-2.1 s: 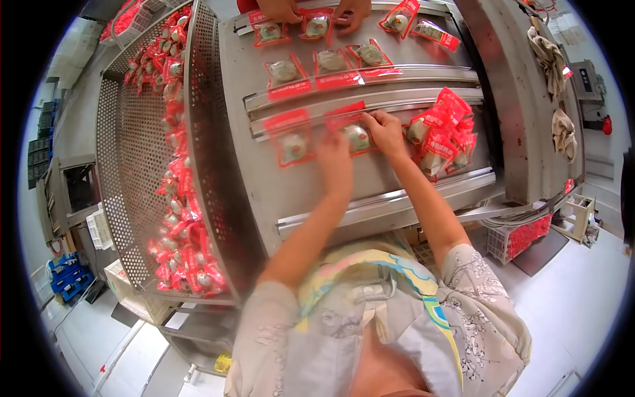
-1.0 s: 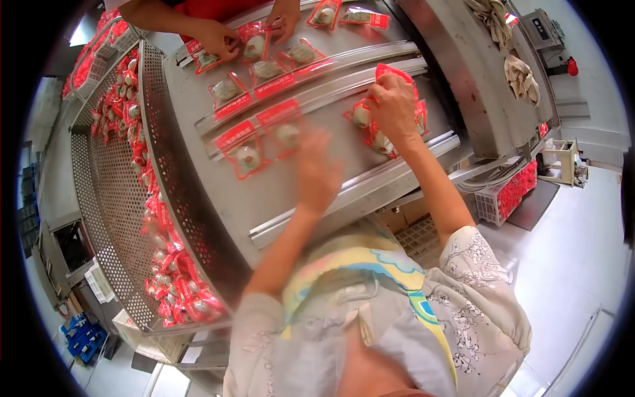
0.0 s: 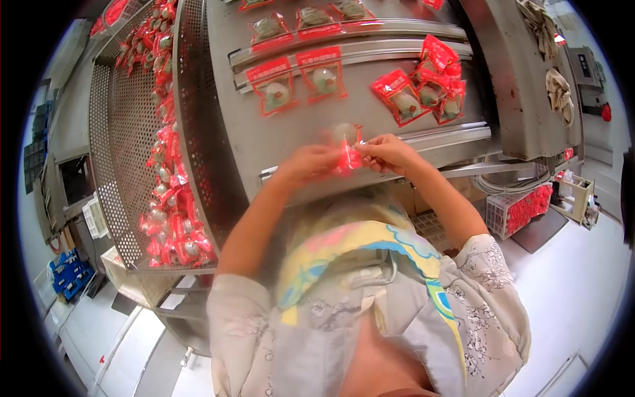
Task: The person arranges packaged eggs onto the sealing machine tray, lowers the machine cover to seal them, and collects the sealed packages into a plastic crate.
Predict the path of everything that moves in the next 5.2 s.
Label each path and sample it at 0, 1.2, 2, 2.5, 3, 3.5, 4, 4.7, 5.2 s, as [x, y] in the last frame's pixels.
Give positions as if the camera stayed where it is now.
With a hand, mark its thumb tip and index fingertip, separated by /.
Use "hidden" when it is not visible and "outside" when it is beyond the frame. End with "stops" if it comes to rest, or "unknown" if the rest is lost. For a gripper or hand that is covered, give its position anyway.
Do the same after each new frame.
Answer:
egg in red plastic packet: [344, 147] [295, 142] [293, 148] [284, 148] stops
egg in red plastic packet: [400, 98] [400, 98] [398, 101] [362, 133] [361, 137] [341, 121] [339, 123] [338, 125] [340, 129]
left hand: [339, 149]/[336, 157] [276, 161]/[272, 159] [296, 181]/[296, 174] [343, 127]/[356, 146] [355, 147]/[344, 146] [336, 139]/[322, 131] [331, 146]/[318, 128] [327, 148]/[317, 129] [322, 143]/[311, 125]
right hand: [356, 147]/[363, 158] [310, 161]/[322, 153] [389, 93]/[398, 84] [378, 156]/[380, 147] [378, 139]/[382, 148] [363, 134]/[372, 134] [360, 140]/[367, 135] [362, 138]/[372, 135] [361, 135]/[369, 134]

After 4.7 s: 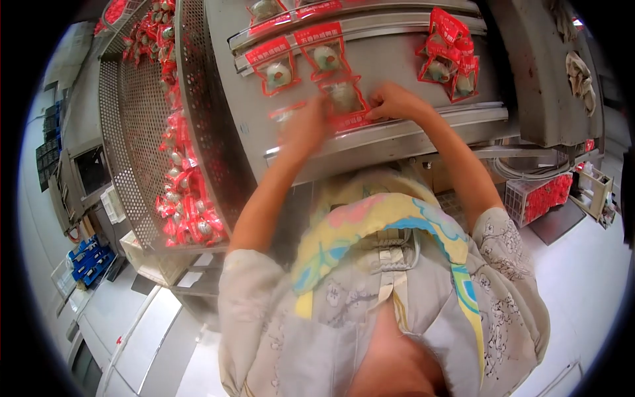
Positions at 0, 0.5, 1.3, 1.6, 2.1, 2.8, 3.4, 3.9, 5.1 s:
egg in red plastic packet: [344, 102] [346, 107] [345, 113] [338, 115] stops
egg in red plastic packet: hidden hidden hidden [444, 67] [444, 67] [445, 67] [448, 91] [426, 84] [431, 112]
left hand: [331, 126]/[321, 107] [325, 122]/[314, 103] [365, 145]/[366, 135] [402, 114]/[396, 105] [422, 135]/[417, 123] [429, 59]/[421, 53] [416, 76]/[415, 93] [421, 98]/[424, 108] [410, 104]/[413, 98]
right hand: [368, 116]/[379, 112] [366, 113]/[375, 112] [444, 52]/[455, 43] [465, 96]/[457, 88] [492, 108]/[486, 96] [463, 86]/[459, 82] [462, 92]/[462, 95] [460, 85]/[453, 107] [434, 96]/[434, 113]

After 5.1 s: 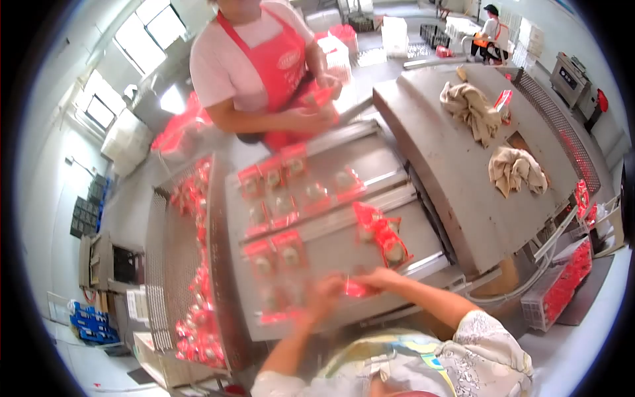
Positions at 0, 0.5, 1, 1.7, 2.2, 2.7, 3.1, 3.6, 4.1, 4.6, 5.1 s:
egg in red plastic packet: [356, 287] [350, 283] [328, 273] [331, 283] [330, 284] [331, 278] stops
egg in red plastic packet: [393, 248] [393, 248] [393, 248] [393, 248] [393, 248] [387, 255] [388, 273] [385, 271] [371, 260] [375, 262] [374, 265]
left hand: [340, 284]/[341, 279] [348, 284]/[347, 287] [326, 289]/[316, 279] [317, 291]/[316, 276] [339, 308]/[339, 302] [368, 262]/[380, 276] [377, 262]/[377, 274] [377, 268]/[375, 271] [361, 279]/[352, 267] [363, 275]/[352, 258] [358, 273]/[352, 261]
right hand: [351, 276]/[364, 286] [356, 287]/[366, 292] [345, 280]/[357, 281] [348, 289]/[357, 285] [356, 267]/[363, 264] [390, 254]/[395, 252] [399, 278]/[400, 276] [397, 269]/[396, 275] [385, 267]/[390, 264] stops

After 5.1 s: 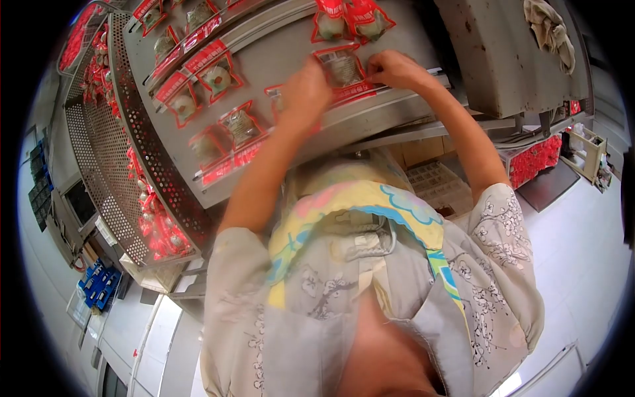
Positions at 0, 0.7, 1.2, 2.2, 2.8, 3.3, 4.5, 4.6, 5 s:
egg in red plastic packet: [280, 102] [289, 104] [298, 109] [290, 106] stops
egg in red plastic packet: [343, 73] [343, 85] [347, 88] stops
egg in red plastic packet: [330, 22] [330, 22] [330, 22] [279, 55] [267, 45] [256, 41] [257, 48] stops
egg in red plastic packet: hidden hidden hidden outside outside outside [314, 22] [319, 28] [320, 32]
left hand: [323, 84]/[311, 68] [309, 132]/[307, 113] [311, 94]/[307, 79] [254, 58]/[259, 61] [258, 53]/[246, 52] [268, 59]/[262, 37] [286, 12]/[296, 26] [286, 20]/[299, 30] [287, 27]/[300, 30]
right hand: [370, 81]/[374, 76] [358, 115]/[358, 104] [355, 78]/[355, 69] [281, 39]/[288, 43] [278, 27]/[283, 33] [264, 18]/[271, 9] [331, 4]/[329, 10] [332, 10]/[333, 19] [331, 13]/[336, 22]

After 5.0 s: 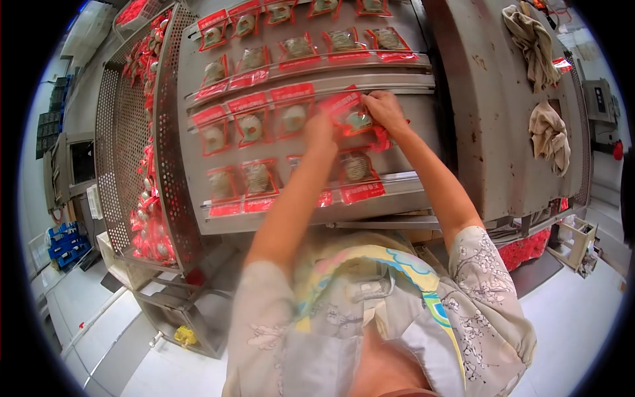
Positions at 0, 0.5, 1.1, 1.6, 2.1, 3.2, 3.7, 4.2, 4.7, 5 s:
egg in red plastic packet: [349, 113] [345, 100] stops
egg in red plastic packet: [377, 139] [377, 139] [380, 121] [410, 111] [406, 116] [393, 93] [395, 99] stops
left hand: [324, 103]/[334, 110] [354, 121]/[354, 102] [361, 123]/[361, 104] [396, 112]/[398, 112] [387, 107]/[388, 115] [397, 125]/[404, 104] [359, 201]/[377, 186] [353, 205]/[382, 195] [365, 215]/[388, 198] [358, 212]/[390, 195]
right hand: [364, 100]/[365, 109] [364, 83]/[372, 80] [391, 123]/[391, 111] [414, 118]/[413, 118] [414, 110]/[413, 117] [403, 76]/[412, 75] [416, 236]/[423, 229] [457, 348]/[459, 349] [448, 335]/[449, 331] [447, 335]/[448, 334]

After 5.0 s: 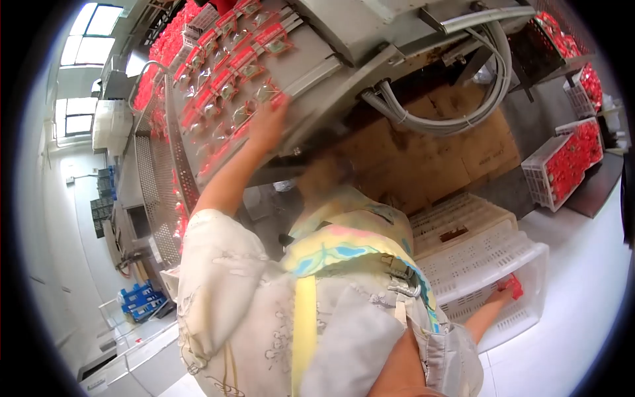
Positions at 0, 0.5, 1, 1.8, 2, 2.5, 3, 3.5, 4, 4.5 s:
egg in red plastic packet: [512, 288] [423, 104] [274, 71] [287, 63] [293, 66] [295, 66] [299, 69] [297, 71] [285, 68] [293, 63]
left hand: [281, 125]/[288, 95] [292, 122]/[281, 102] [265, 70]/[270, 75] [278, 76]/[272, 72] [288, 81]/[277, 73] [285, 81]/[271, 66] [282, 79]/[278, 69] [276, 83]/[272, 70] [268, 104]/[273, 94] [306, 82]/[303, 69]
right hand: [514, 283]/[516, 281] [440, 118]/[437, 106] [277, 60]/[281, 50] [299, 61]/[310, 59] [305, 65]/[315, 60] [311, 68]/[319, 63] [311, 68]/[319, 61] [306, 60]/[307, 51] [298, 80]/[293, 79] [513, 11]/outside

